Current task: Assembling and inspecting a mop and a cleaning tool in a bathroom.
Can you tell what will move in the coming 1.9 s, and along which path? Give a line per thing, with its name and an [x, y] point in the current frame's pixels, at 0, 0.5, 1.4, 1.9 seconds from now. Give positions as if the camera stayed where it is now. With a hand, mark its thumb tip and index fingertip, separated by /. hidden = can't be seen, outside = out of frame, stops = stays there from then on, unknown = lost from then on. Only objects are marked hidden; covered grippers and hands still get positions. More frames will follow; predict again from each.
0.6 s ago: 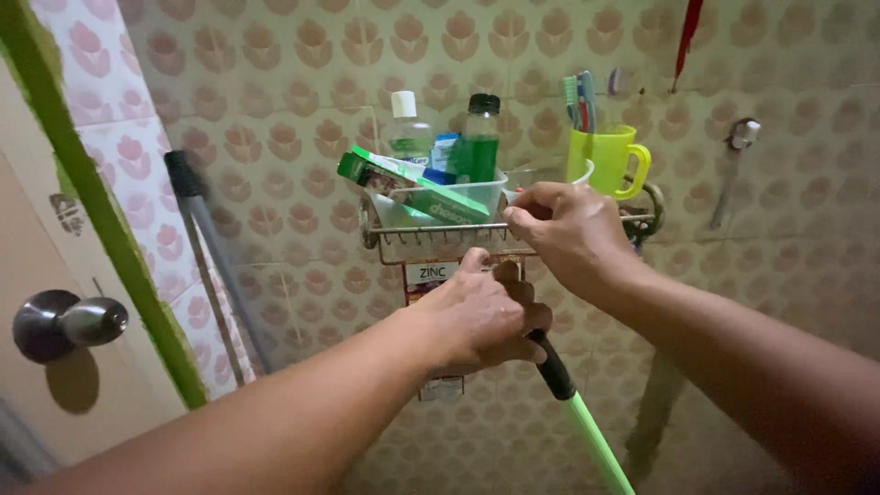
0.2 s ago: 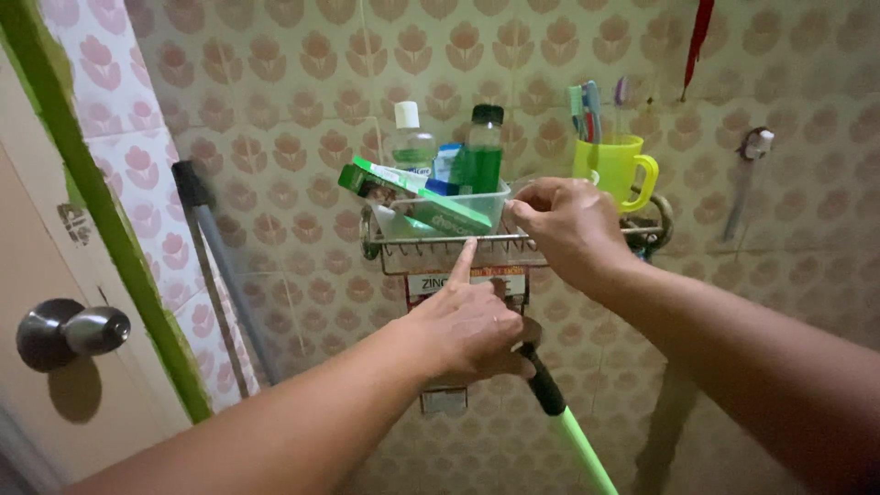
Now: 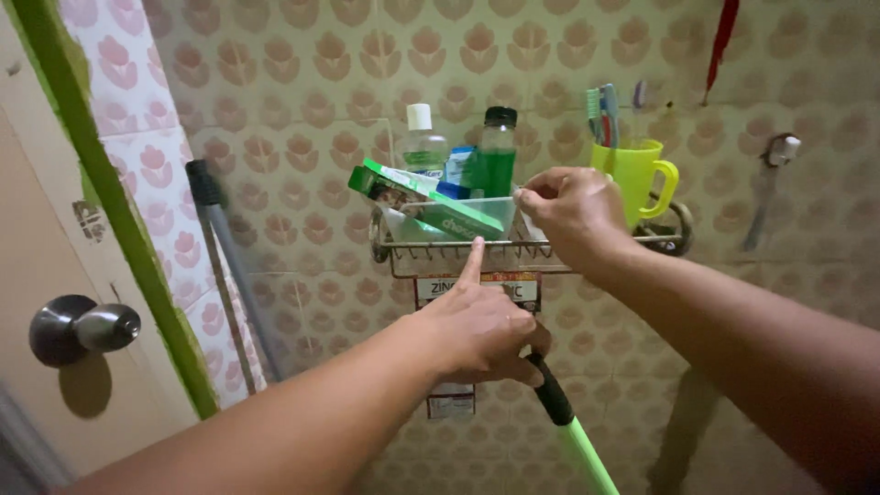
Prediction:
mop with green handle and black grip: [567, 421] [557, 408] stops
left hand: [533, 390]/[532, 365] [525, 381]/[520, 360] stops
right hand: [517, 194]/[527, 197] [502, 153]/[516, 153] [484, 167]/[532, 176] [484, 160]/[533, 174]

